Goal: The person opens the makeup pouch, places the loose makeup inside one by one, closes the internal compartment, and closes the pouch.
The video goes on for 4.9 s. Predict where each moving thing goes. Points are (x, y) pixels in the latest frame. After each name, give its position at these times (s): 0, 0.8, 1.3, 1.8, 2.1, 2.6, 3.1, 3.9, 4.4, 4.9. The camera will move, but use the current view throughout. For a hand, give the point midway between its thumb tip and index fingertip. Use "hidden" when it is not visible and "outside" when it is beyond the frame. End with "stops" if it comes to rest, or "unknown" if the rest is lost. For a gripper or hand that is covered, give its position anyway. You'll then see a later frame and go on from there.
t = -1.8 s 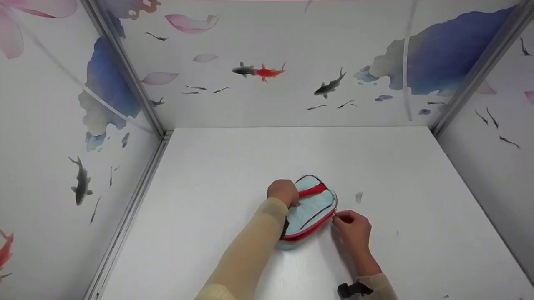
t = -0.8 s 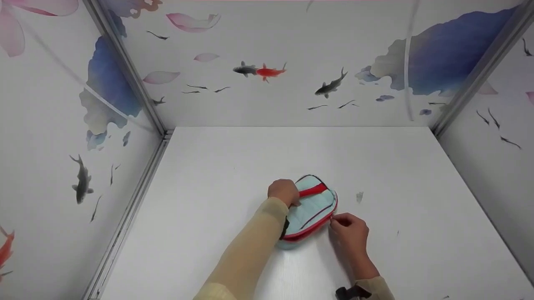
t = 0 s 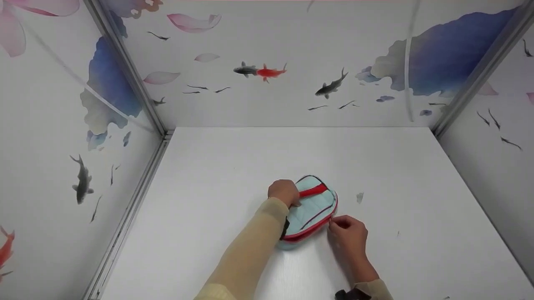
right hand: (334, 221) (331, 224) (331, 224) (330, 225) (328, 227) (325, 229) (319, 233) (333, 221) (331, 224) (326, 227)

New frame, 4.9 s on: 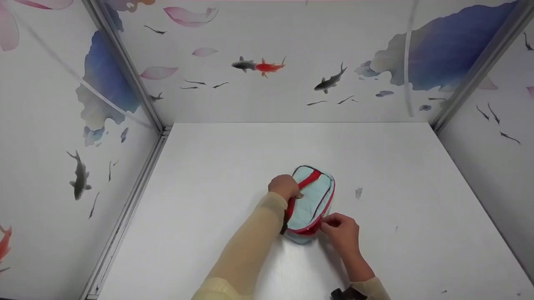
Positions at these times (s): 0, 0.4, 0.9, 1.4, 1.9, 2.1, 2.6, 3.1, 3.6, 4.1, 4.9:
left hand: (300, 195) (304, 189) (307, 186) (304, 185) (305, 196) (306, 204) (308, 218) (301, 226) (302, 220) (305, 216) (302, 219)
right hand: (325, 222) (311, 223) (307, 221) (328, 186) (320, 175) (313, 176) (303, 178) (311, 182) stops

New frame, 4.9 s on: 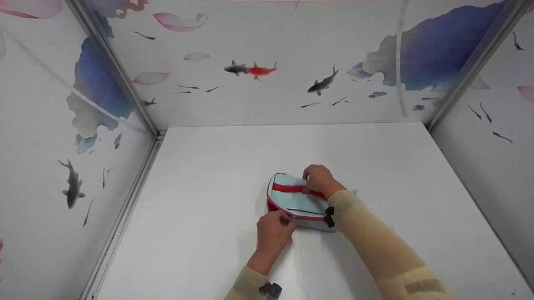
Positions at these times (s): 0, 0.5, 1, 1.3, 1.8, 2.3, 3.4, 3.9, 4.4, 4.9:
left hand: (296, 223) (293, 225) (293, 224) (291, 224) (287, 223) (285, 222) (277, 218) (275, 216) (273, 214) (270, 211)

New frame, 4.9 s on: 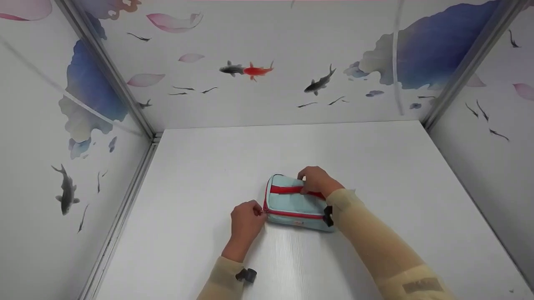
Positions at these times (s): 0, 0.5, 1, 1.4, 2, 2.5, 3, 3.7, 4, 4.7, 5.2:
left hand: (268, 212) (268, 210) (266, 208) (265, 207) (264, 204) stops

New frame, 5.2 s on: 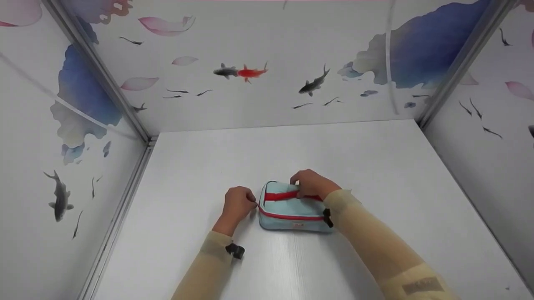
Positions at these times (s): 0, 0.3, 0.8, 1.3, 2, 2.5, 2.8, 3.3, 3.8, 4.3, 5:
left hand: (260, 202) (260, 202) (260, 201) (260, 199) (260, 197) (260, 196) (261, 195) (260, 195) (262, 193) stops

